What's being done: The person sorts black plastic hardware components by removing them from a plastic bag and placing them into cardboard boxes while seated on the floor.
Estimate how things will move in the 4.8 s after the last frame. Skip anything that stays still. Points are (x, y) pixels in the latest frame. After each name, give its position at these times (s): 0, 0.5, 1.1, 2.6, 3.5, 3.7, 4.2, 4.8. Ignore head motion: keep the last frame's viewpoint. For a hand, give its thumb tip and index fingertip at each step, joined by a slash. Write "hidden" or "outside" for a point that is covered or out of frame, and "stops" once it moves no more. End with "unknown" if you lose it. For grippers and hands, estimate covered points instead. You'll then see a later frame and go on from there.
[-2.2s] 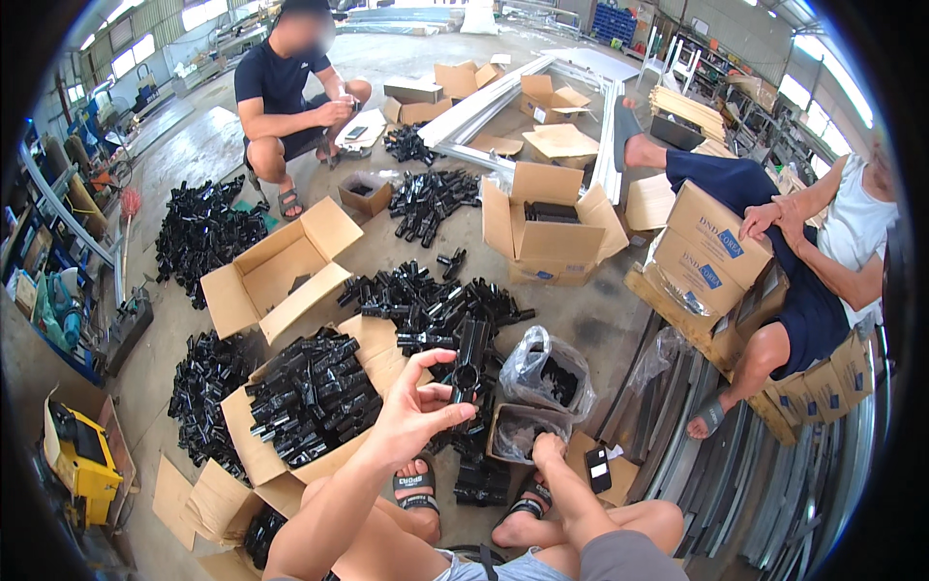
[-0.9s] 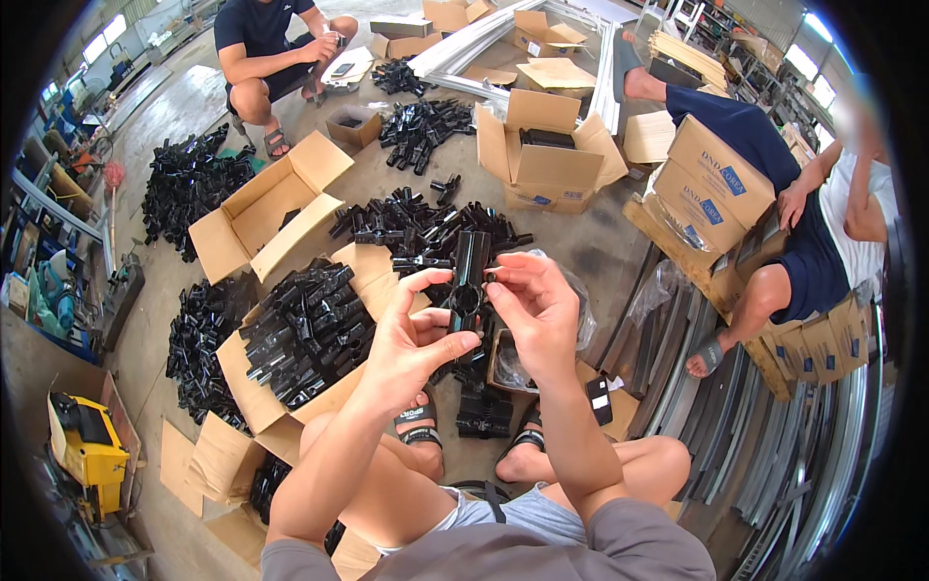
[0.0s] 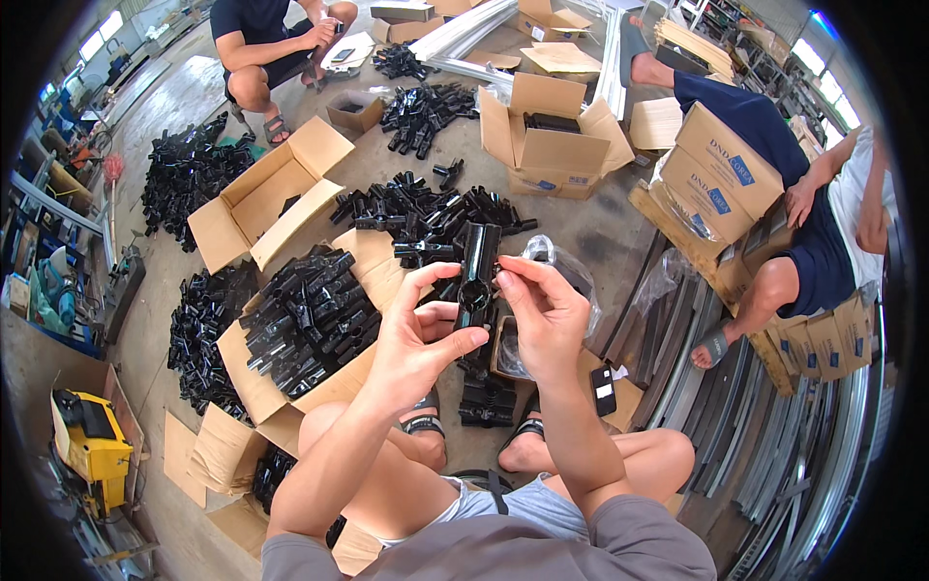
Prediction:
black pipe joint connector: (476, 280) (484, 288) (484, 287) (486, 305) (473, 297) (481, 291) (475, 320) (481, 290)
left hand: (484, 335)/(457, 271) (490, 347)/(463, 276) (485, 348)/(461, 277) (463, 341)/(477, 274) (458, 335)/(448, 262) (465, 328)/(455, 254) (473, 335)/(469, 263) (471, 334)/(443, 299)
right hand: (502, 279)/(505, 260) (510, 277)/(509, 278) (501, 291)/(503, 284) (582, 292)/(583, 288) (562, 288)/(564, 289) (562, 265)/(559, 259) (480, 312)/(480, 305) (535, 277)/(544, 253)

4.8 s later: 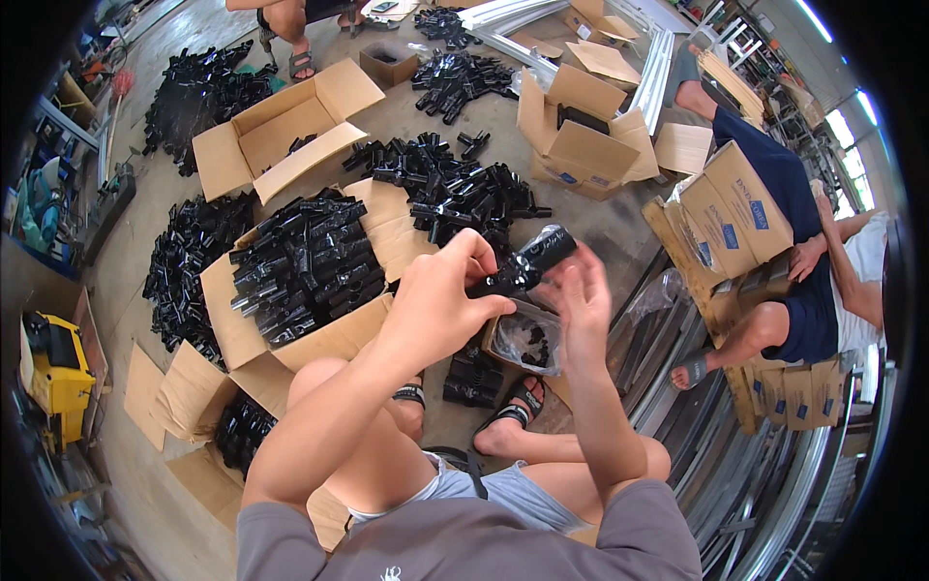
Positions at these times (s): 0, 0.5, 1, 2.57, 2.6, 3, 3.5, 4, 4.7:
black pipe joint connector: (523, 266) (536, 249) (540, 259) (542, 266) (542, 266) (536, 269) (536, 270) (536, 264) (542, 263)
left hand: (502, 309)/(481, 267) (521, 287)/(497, 257) (519, 294)/(502, 261) (522, 306)/(510, 277) (523, 307)/(510, 277) (518, 315)/(502, 282) (513, 308)/(498, 281) (514, 297)/(501, 274) (526, 301)/(514, 275)
right hand: (576, 264)/(584, 243) (543, 270)/(529, 261) (551, 271)/(540, 264) (552, 282)/(539, 271) (552, 281)/(539, 271) (544, 281)/(531, 273) (539, 282)/(528, 274) (541, 277)/(527, 273) (554, 266)/(542, 272)

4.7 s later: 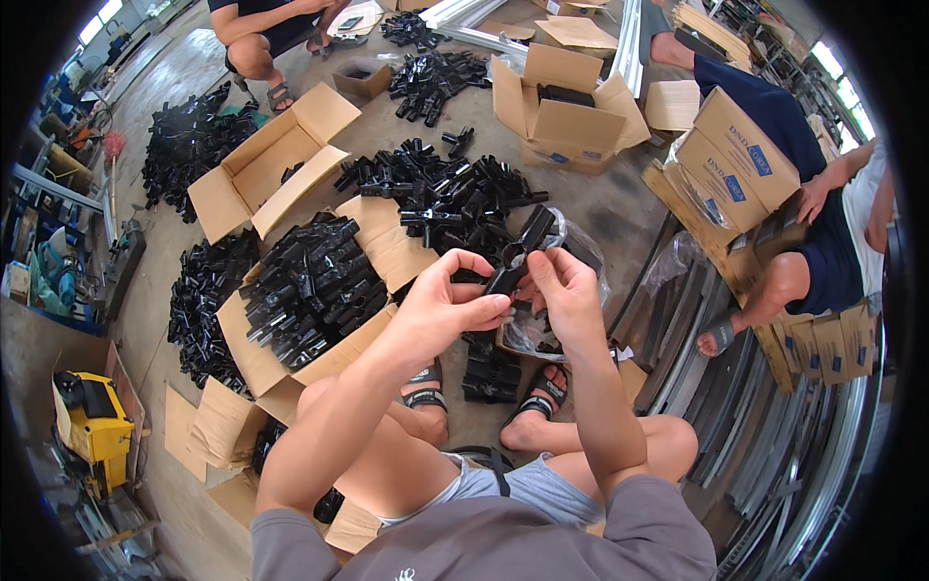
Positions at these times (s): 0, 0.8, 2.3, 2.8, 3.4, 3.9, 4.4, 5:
black pipe joint connector: (517, 254) (461, 204) (462, 207) (470, 215) (466, 214) (477, 221) (488, 228) (409, 216)
left hand: (502, 297)/(490, 271) (446, 250)/(449, 232) (458, 259)/(444, 238) (465, 274)/(451, 252) (467, 274)/(449, 251) (475, 281)/(451, 252) (479, 285)/(459, 255) (400, 280)/(383, 252)
right hand: (531, 255)/(522, 263) (552, 335)/(553, 336) (558, 287)/(557, 279) (500, 261)/(497, 247) (491, 263)/(497, 247) (488, 255)/(501, 262) (493, 271)/(504, 266) (563, 254)/(532, 294)

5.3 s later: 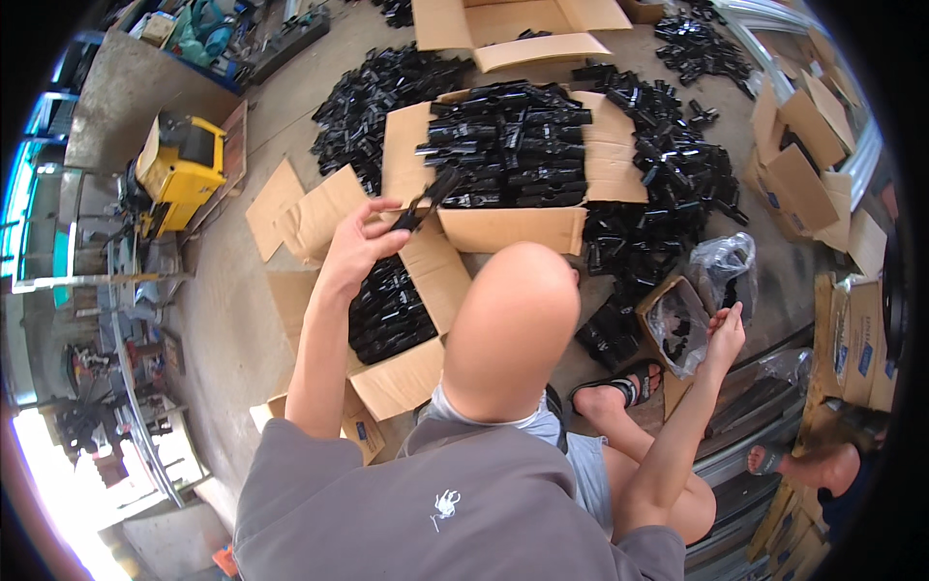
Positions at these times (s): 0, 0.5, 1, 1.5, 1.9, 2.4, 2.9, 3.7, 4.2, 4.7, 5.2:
black pipe joint connector: (427, 203) (383, 307) hidden hidden hidden hidden hidden hidden hidden hidden hidden
black pipe joint connector: hidden hidden hidden hidden hidden hidden hidden (625, 296) (628, 314) (749, 315) (770, 349)
left hand: (406, 239)/(399, 209) (378, 326)/(377, 303) (382, 295)/(383, 276) (430, 257)/(433, 239) (460, 239)/(460, 214) (465, 240)/(464, 211) (468, 220)/(460, 187) (601, 256)/(608, 225) (617, 273)/(624, 246) (712, 327)/(746, 275) (751, 365)/(762, 350)
right hand: (739, 303)/(718, 312) (688, 302)/(677, 313) (629, 340)/(631, 341) (598, 350)/(601, 345) (593, 342)/(596, 340) (592, 340)/(594, 338) (594, 339)/(598, 337) (620, 300)/(623, 297) (620, 300)/(623, 296) (764, 317)/(754, 315) (830, 370)/(809, 291)

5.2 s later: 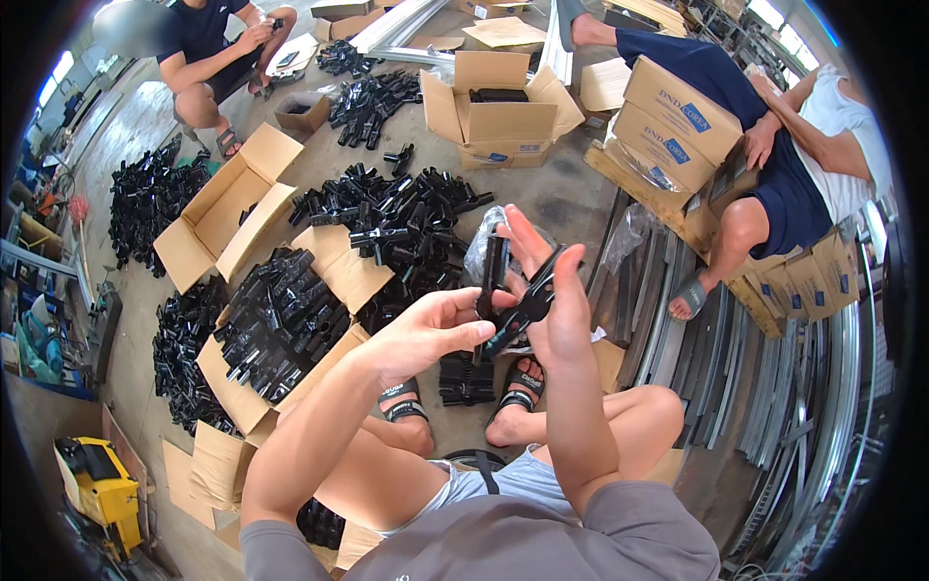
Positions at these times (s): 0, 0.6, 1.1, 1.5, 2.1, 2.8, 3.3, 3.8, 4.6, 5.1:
black pipe joint connector: (511, 298) (495, 277) (479, 255) (486, 261) (488, 279) (496, 293) (485, 281) (437, 286) (439, 285) (431, 287)
left hand: (498, 329)/(514, 301) (501, 311)/(512, 287) (481, 295)/(470, 261) (485, 304)/(474, 273) (491, 323)/(486, 306) (493, 341)/(486, 319) (478, 329)/(468, 305) (410, 319)/(407, 291) (411, 315)/(406, 291) (403, 312)/(404, 295)
right hand: (584, 242)/(510, 219) (515, 244)/(500, 229) (483, 274)/(482, 245) (490, 275)/(486, 254) (489, 281)/(485, 268) (507, 261)/(494, 256) (554, 215)/(525, 215) (532, 264)/(535, 262) (489, 234)/(491, 223) (447, 285)/(449, 277)

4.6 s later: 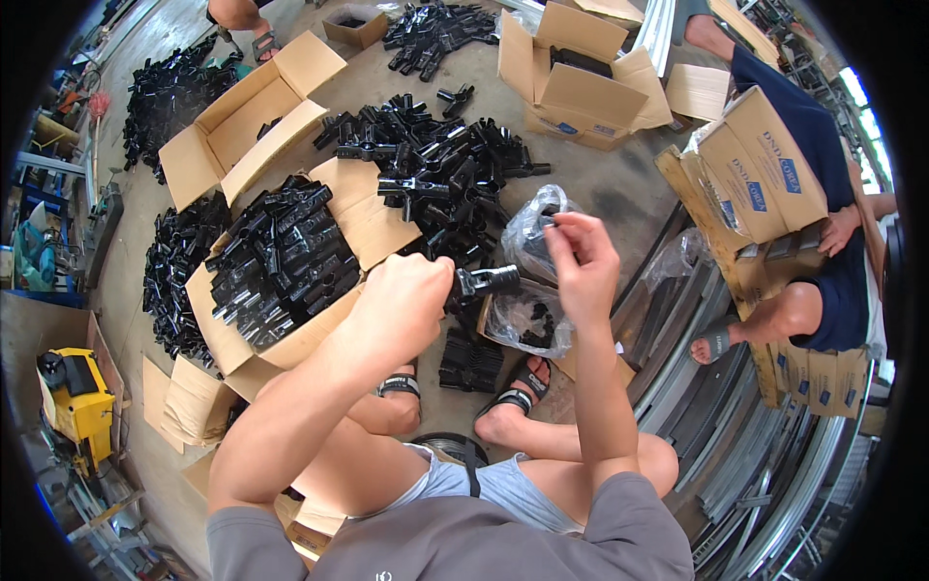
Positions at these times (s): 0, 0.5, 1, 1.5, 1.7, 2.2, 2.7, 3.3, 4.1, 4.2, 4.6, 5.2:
black pipe joint connector: (476, 283) (467, 290) (466, 261) (480, 247) (467, 238) (456, 224) (489, 254) (517, 270) (482, 261) (483, 254) (483, 262) (502, 276)
left hand: (433, 311)/(435, 282) (425, 310)/(431, 292) (439, 305)/(455, 246) (463, 315)/(465, 228) (448, 307)/(447, 223) (451, 298)/(440, 205) (466, 315)/(471, 225) (492, 344)/(495, 241) (481, 317)/(461, 230) (481, 314)/(461, 225) (480, 328)/(456, 226) (497, 356)/(482, 242)
right hand: (551, 233)/(557, 221) (489, 295)/(494, 287) (579, 255)/(576, 254) (546, 323)/(546, 321) (536, 333)/(539, 327) (531, 338)/(537, 329) (558, 255)/(536, 247) (538, 290)/(519, 254) (542, 291)/(528, 286) (530, 310)/(519, 303) (563, 272)/(551, 263) (553, 270)/(557, 243)

